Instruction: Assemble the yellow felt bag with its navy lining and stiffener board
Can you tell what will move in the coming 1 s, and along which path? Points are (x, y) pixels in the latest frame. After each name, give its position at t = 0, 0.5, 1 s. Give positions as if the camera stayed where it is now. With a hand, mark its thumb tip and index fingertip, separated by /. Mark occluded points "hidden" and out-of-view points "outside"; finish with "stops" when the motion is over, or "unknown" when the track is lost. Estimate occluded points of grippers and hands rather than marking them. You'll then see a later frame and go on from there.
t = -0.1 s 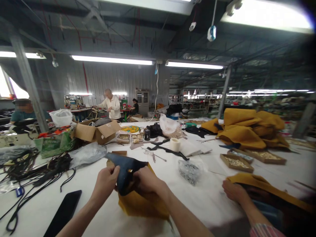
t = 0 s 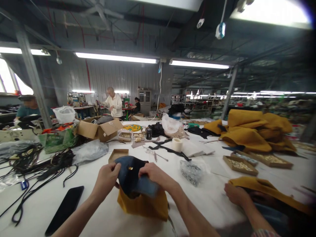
yellow felt bag with navy lining: (140, 190) (144, 209) (152, 210)
left hand: (123, 163)/(120, 174) (119, 167)/(113, 180) (120, 171)/(114, 184)
right hand: (143, 181)/(139, 182) (181, 220)/(172, 223) (192, 196)/(190, 207)

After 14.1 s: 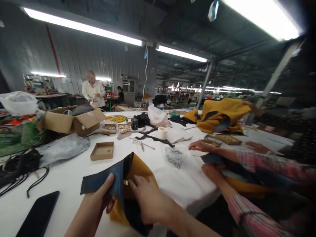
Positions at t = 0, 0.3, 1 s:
yellow felt bag with navy lining: (128, 192) (126, 192) (137, 187)
left hand: (115, 173)/(112, 194) (113, 174)/(109, 196) (106, 176)/(104, 179)

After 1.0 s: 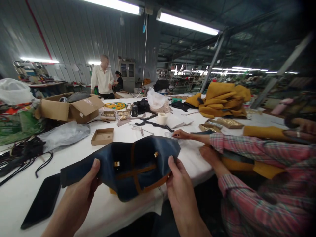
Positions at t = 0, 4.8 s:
yellow felt bag with navy lining: (134, 169) (127, 172)
left hand: (103, 159)/(101, 162) (125, 196)/(121, 190)
right hand: (169, 154)/(169, 151) (161, 97)/(161, 95)

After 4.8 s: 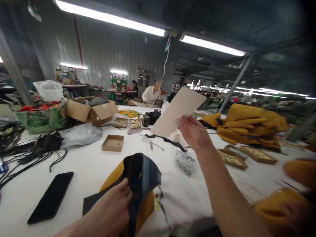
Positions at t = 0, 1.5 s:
yellow felt bag with navy lining: (133, 191) (108, 215)
white rectangular stiffener board: (178, 112) (121, 198)
left hand: (129, 220)/(125, 211) (87, 224)/(94, 215)
right hand: (181, 119)/(181, 116) (125, 181)/(127, 185)

